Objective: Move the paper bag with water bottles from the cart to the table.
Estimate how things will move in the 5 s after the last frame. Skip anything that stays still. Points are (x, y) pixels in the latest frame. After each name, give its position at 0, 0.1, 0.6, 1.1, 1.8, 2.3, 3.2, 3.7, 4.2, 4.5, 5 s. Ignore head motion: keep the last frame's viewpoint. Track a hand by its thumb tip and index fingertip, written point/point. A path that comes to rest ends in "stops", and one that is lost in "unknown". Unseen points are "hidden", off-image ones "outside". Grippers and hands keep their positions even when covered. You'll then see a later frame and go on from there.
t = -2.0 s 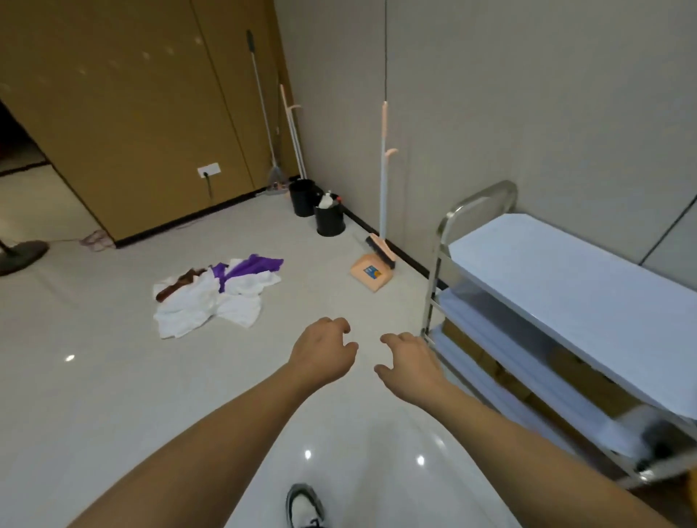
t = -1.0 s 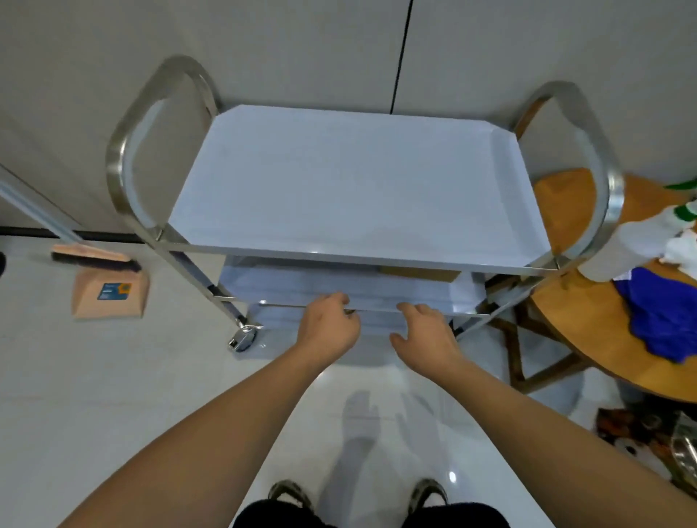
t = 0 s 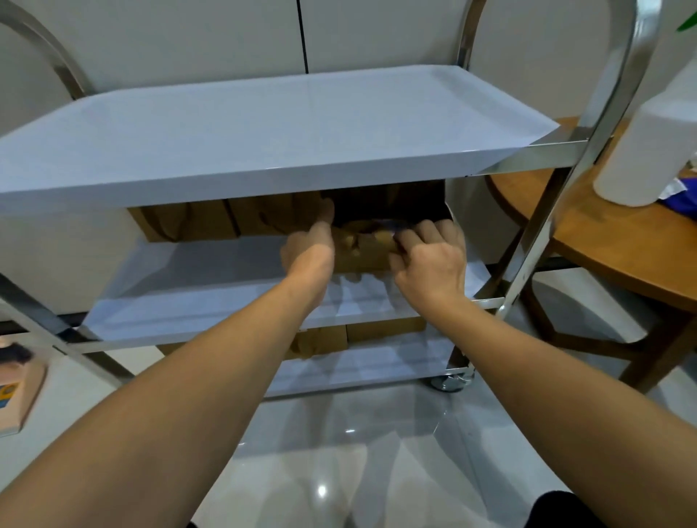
brown paper bag with water bottles: (379, 229) (383, 232) (375, 267) (389, 434) (474, 189) hidden hidden hidden hidden hidden hidden
left hand: (328, 194)/(328, 234) (340, 218)/(332, 247) (321, 284)/(327, 282) (296, 388)/(301, 389) unknown
right hand: (399, 254)/(405, 240) (404, 255)/(406, 251) (404, 265)/(387, 216) (472, 371)/(452, 364) outside unknown

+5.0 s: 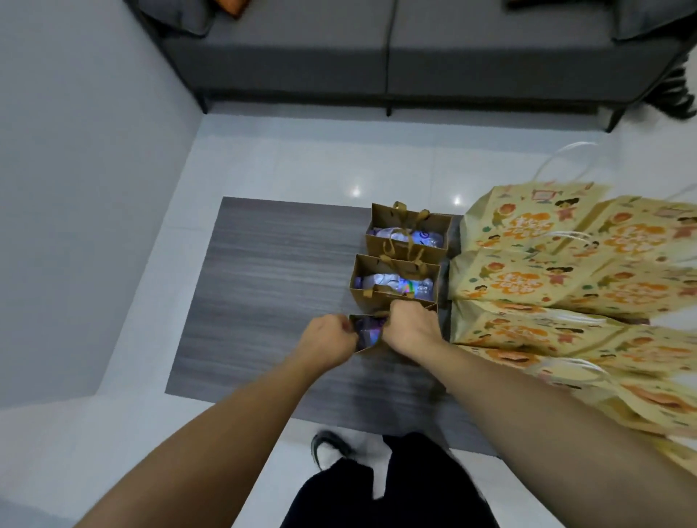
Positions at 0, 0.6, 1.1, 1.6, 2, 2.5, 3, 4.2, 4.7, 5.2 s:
brown paper bag with water bottles: (372, 332) (393, 339) stops
left hand: (351, 331)/(350, 331) (335, 310)/(337, 308) (512, 434)/(525, 387) outside unknown
right hand: (385, 324)/(393, 318) (385, 325)/(403, 307) (525, 459)/(598, 434) outside outside outside unknown

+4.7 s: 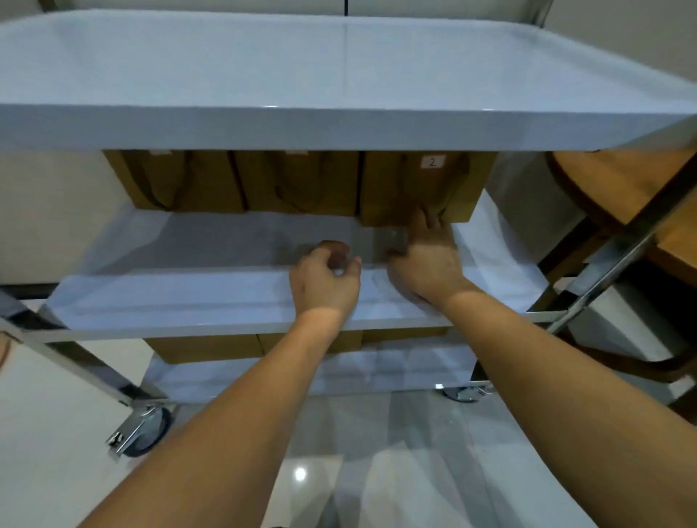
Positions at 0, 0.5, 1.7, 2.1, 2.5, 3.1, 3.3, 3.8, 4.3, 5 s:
brown paper bag with water bottles: (423, 186) (420, 190) (449, 262) (455, 255) hidden hidden hidden hidden hidden hidden
left hand: (357, 254)/(347, 249) (353, 227)/(361, 248) (366, 302)/(371, 270) (395, 338)/(392, 332) unknown
right hand: (389, 255)/(413, 209) (400, 286)/(415, 262) (423, 322)/(415, 313) (455, 368)/(459, 391) unknown

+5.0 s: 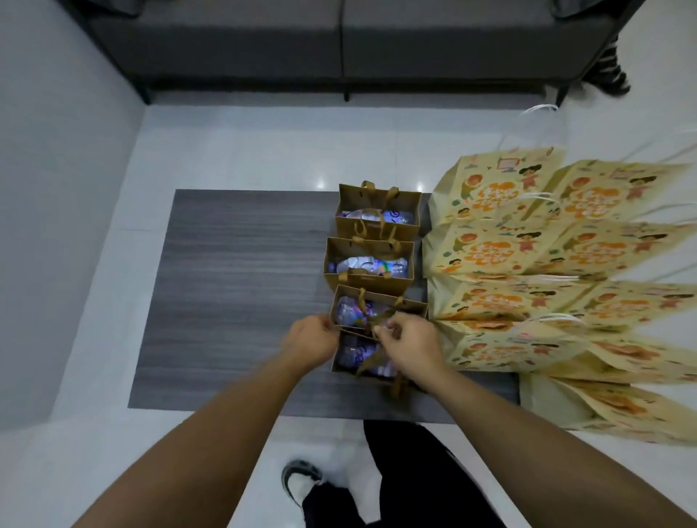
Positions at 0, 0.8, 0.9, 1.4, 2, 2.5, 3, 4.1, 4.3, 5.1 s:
brown paper bag with water bottles: (368, 358) (380, 368) (378, 367) (377, 364) (368, 361) (379, 348) (379, 348) hidden hidden hidden
left hand: (334, 331)/(337, 332) (348, 337)/(348, 322) (339, 334)/(341, 323) (335, 359)/(331, 369) (329, 365)/(329, 369) (303, 429)/(304, 393) outside outside outside outside
right hand: (377, 327)/(386, 335) (409, 327)/(418, 309) (414, 341)/(423, 326) (414, 360)/(427, 329) (397, 364)/(409, 341) (404, 455)/(434, 405) outside outside outside outside

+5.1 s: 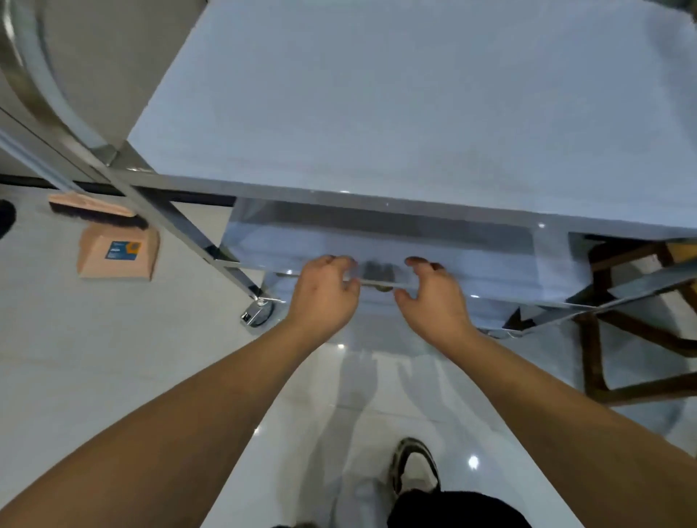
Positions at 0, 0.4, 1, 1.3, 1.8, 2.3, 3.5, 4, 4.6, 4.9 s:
brown paper bag with water bottles: hidden (394, 163) (394, 163) (394, 163) (384, 181) (386, 208) outside hidden hidden hidden
left hand: (352, 279)/(352, 265) (360, 241)/(354, 229) (358, 237)/(354, 224) (360, 239)/(354, 228) (370, 241)/(351, 216) (363, 227)/(344, 213) outside unknown
right hand: (398, 287)/(409, 259) (390, 275)/(398, 265) (384, 214)/(398, 185) (379, 220)/(385, 187) (381, 232)/(387, 236) (393, 252)/(393, 226) unknown

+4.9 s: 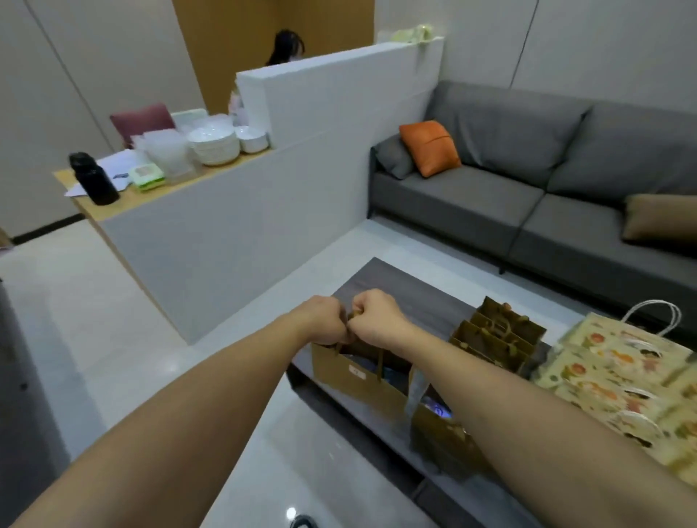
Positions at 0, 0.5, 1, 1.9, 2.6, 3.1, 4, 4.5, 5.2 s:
brown paper bag with water bottles: (362, 376) (365, 305) (406, 287) (437, 261) (417, 257) hidden hidden hidden hidden
left hand: (350, 338)/(342, 332) (352, 267)/(346, 265) (379, 260)/(373, 261) (406, 267)/(402, 271) (471, 255)/(474, 256) (600, 476)/(643, 476) unknown
right hand: (361, 326)/(362, 321) (379, 281)/(376, 276) (413, 274)/(411, 274) (439, 272)/(445, 267) (469, 282)/(494, 277) (550, 520)/outside unknown

